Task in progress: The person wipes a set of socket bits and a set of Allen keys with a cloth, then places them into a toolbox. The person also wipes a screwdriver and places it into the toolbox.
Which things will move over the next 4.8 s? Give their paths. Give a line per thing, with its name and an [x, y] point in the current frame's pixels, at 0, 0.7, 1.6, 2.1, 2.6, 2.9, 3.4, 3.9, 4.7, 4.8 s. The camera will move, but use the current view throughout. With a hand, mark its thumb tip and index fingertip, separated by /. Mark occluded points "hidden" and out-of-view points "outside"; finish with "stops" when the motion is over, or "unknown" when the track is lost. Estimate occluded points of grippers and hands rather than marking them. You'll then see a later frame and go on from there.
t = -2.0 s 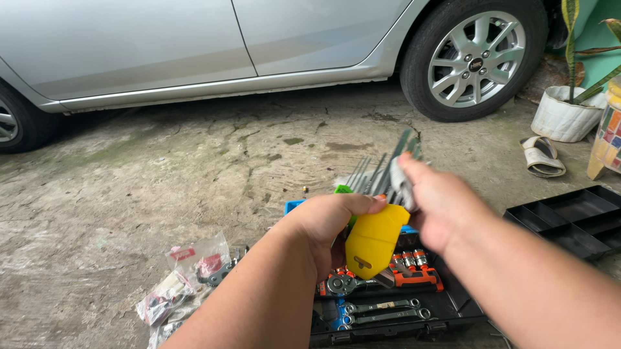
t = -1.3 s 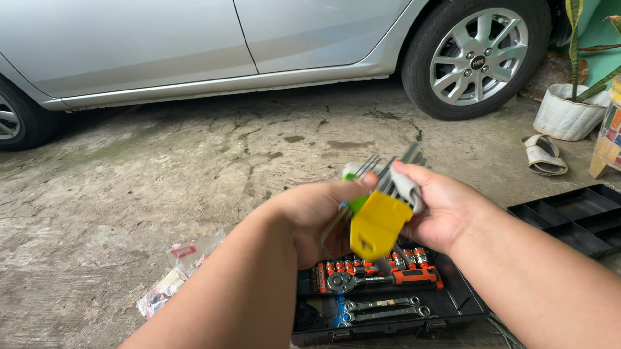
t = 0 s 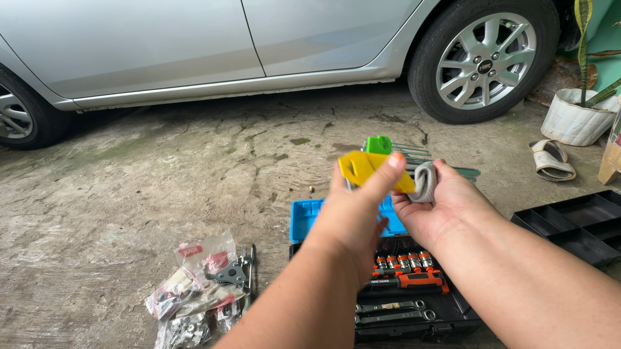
Allen key set in yellow and green holder: [396, 170] [330, 138] [399, 138] [372, 194] [374, 198] [361, 194] [386, 194] [399, 217] stops
light grey cloth: [423, 182] [401, 189] [422, 171] [405, 207] [405, 210] [397, 123] [403, 127] [426, 126] [403, 125] [401, 117]
left hand: [400, 162]/[332, 164] [296, 114]/[298, 119] [383, 114]/[329, 119] [343, 126]/[337, 141] [338, 130]/[342, 150] [325, 129]/[331, 145] [357, 127]/[355, 156] [374, 143]/[372, 162] [396, 149]/[406, 158] [388, 146]/[397, 157]
right hand: [443, 162]/[421, 165] [411, 163]/[398, 164] [408, 147]/[389, 143] [374, 183]/[365, 202] [378, 185]/[373, 201] [387, 136]/[392, 140] [398, 111]/[384, 125] [436, 101]/[419, 109] [402, 112]/[386, 117] [402, 118]/[384, 118]

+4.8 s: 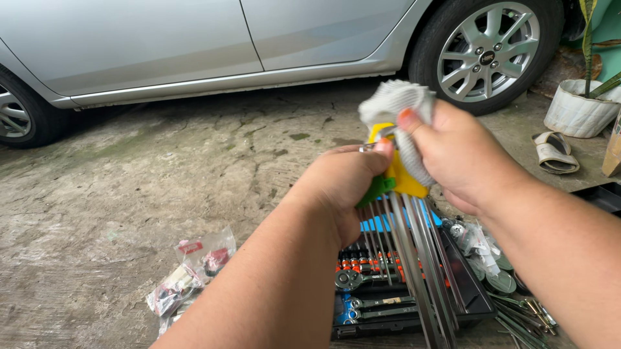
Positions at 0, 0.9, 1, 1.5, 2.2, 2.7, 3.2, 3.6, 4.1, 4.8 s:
Allen key set in yellow and green holder: [403, 215] [401, 223] [397, 224] [404, 216] [401, 213] [403, 217] [395, 225] [395, 209] [381, 204] [384, 197]
light grey cloth: [401, 111] [412, 131] [413, 127] [419, 124] [412, 119] [432, 129] [412, 128] [438, 129] [361, 122] [358, 112]
left hand: [388, 141]/[397, 152] [400, 152]/[403, 160] [399, 151]/[405, 158] [392, 137]/[402, 149] [383, 136]/[391, 154] [384, 142]/[392, 157] [396, 149]/[399, 159] [375, 138]/[374, 157] [349, 117]/[363, 133] [343, 118]/[351, 135]
right hand: [402, 113]/[384, 113] [389, 135]/[383, 144] [398, 125]/[388, 130] [404, 108]/[392, 122] [399, 118]/[387, 124] [428, 107]/[416, 120] [404, 129]/[385, 131] [445, 92]/[432, 111] [371, 142]/[372, 153] [362, 131]/[360, 138]

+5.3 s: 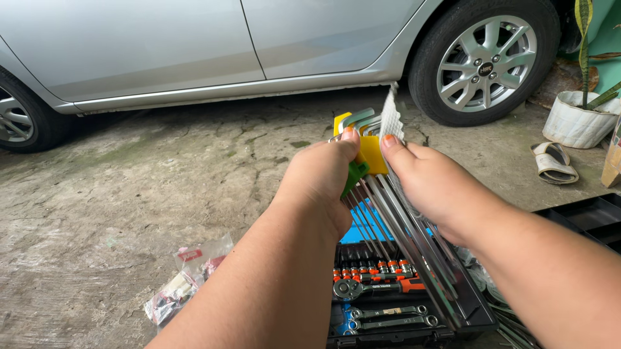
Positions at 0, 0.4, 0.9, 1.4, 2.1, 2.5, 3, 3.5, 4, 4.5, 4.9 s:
Allen key set in yellow and green holder: [383, 204] [370, 189] [361, 182] [360, 193] [376, 198] [391, 208] [380, 207] [375, 212] [363, 195] [350, 187] [387, 215]
light grey cloth: [392, 126] [399, 184] [403, 202] [416, 213] [413, 212] [433, 216] [419, 213] [416, 228] [430, 243] [447, 256] [436, 233]
left hand: [347, 130]/[355, 143] [331, 116]/[343, 126] [322, 118]/[331, 133] [328, 120]/[334, 134] [329, 120]/[337, 135] [343, 127]/[348, 143] [325, 134]/[335, 152] [331, 136]/[340, 151] [309, 136]/[325, 151] [292, 132]/[303, 147] [335, 143]/[343, 163]
right hand: [388, 138]/[367, 160] [378, 162]/[375, 196] [375, 169]/[367, 206] [375, 185]/[366, 215] [369, 176]/[365, 207] [388, 173]/[387, 209] [390, 155]/[369, 205] [366, 197]/[359, 214] [379, 200]/[381, 232] [384, 219]/[394, 242] [366, 192]/[379, 226]

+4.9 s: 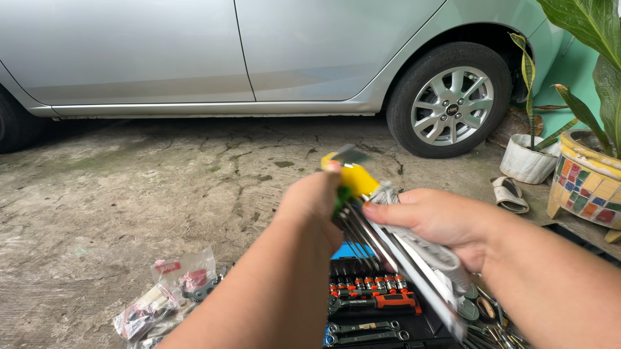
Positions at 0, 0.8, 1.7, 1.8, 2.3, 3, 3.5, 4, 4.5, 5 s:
Allen key set in yellow and green holder: [376, 231] [378, 237] [359, 219] [337, 209] [346, 218] [340, 213] [363, 226] [361, 204] [351, 186] [368, 187]
light grey cloth: [422, 247] [424, 267] [410, 249] [415, 264] [414, 260] [423, 274] [425, 259] [450, 220] [373, 236] [383, 239]
left hand: [333, 162]/[338, 182] [337, 178]/[335, 188] [317, 145]/[317, 163] [302, 147]/[303, 161] [299, 152]/[301, 169] [293, 153]/[292, 174] [319, 161]/[322, 183] [320, 178]/[325, 188] [310, 175]/[313, 185] [331, 181]/[329, 194]
right hand: [362, 208]/[371, 240] [373, 203]/[370, 241] [363, 196]/[362, 232] [360, 212]/[362, 243] [360, 223]/[358, 241] [376, 243]/[372, 254] [378, 234]/[365, 240] [423, 190]/[424, 208] [384, 191]/[355, 205] [385, 183]/[368, 201]

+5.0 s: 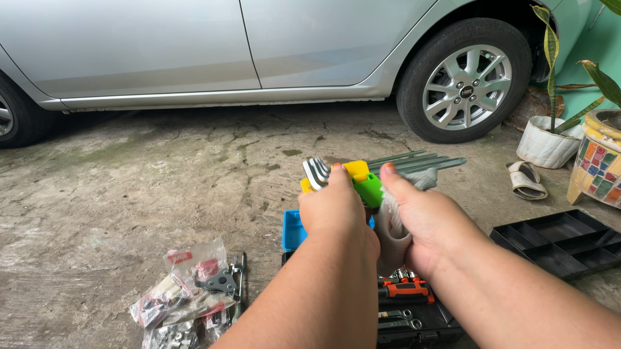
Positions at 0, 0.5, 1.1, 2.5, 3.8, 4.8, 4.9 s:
Allen key set in yellow and green holder: [376, 173] [378, 175] [358, 181] [355, 176] [346, 174] [349, 180] [358, 191]
light grey cloth: [392, 225] [415, 216] [456, 200] [446, 199] [391, 225] [421, 195] [421, 170]
left hand: [338, 167]/[336, 181] [337, 167]/[329, 178] [318, 168]/[312, 178] [338, 122]/[347, 129] [314, 114]/[326, 126] [317, 119]/[328, 129] [333, 129]/[341, 137]
right hand: [394, 168]/[376, 187] [418, 153]/[403, 171] [493, 154]/[476, 161] [449, 169]/[427, 170] [381, 193]/[362, 188] [429, 173]/[410, 177] [427, 141]/[406, 146]

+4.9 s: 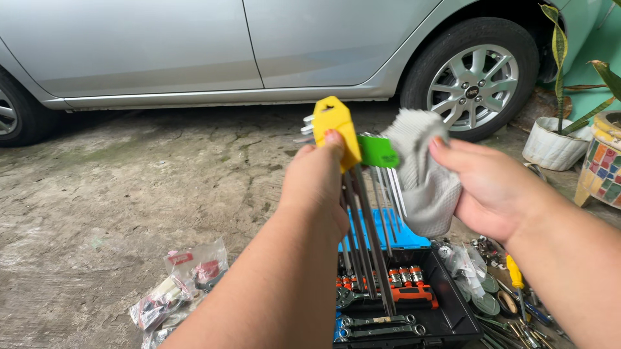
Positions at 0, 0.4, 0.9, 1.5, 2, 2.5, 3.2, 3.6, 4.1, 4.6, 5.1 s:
Allen key set in yellow and green holder: [359, 194] [341, 178] [351, 180] [347, 174] [368, 172] [402, 170] [405, 205] [391, 185] [391, 224] [332, 179] [313, 160]
light grey cloth: [423, 173] [415, 231] [389, 219] [429, 272] [396, 240] [414, 231] [437, 228] [437, 214] [448, 188] [402, 211] [419, 265]
left hand: [334, 131]/[343, 139] [304, 125]/[315, 135] [313, 120]/[324, 130] [308, 121]/[320, 134] [363, 138]/[362, 156] [410, 154]/[370, 152] [408, 165]/[399, 190] [406, 173]/[378, 188] [380, 168]/[391, 182] [305, 133]/[317, 142] [279, 120]/[298, 125]
right hand: [429, 143]/[408, 148] [393, 184]/[384, 199] [375, 186]/[360, 193] [395, 238]/[384, 234] [365, 181]/[355, 184] [405, 165]/[385, 162] [406, 172]/[385, 176] [418, 142]/[403, 161] [463, 128]/[450, 140] [397, 184]/[390, 183] [419, 194]/[405, 188]

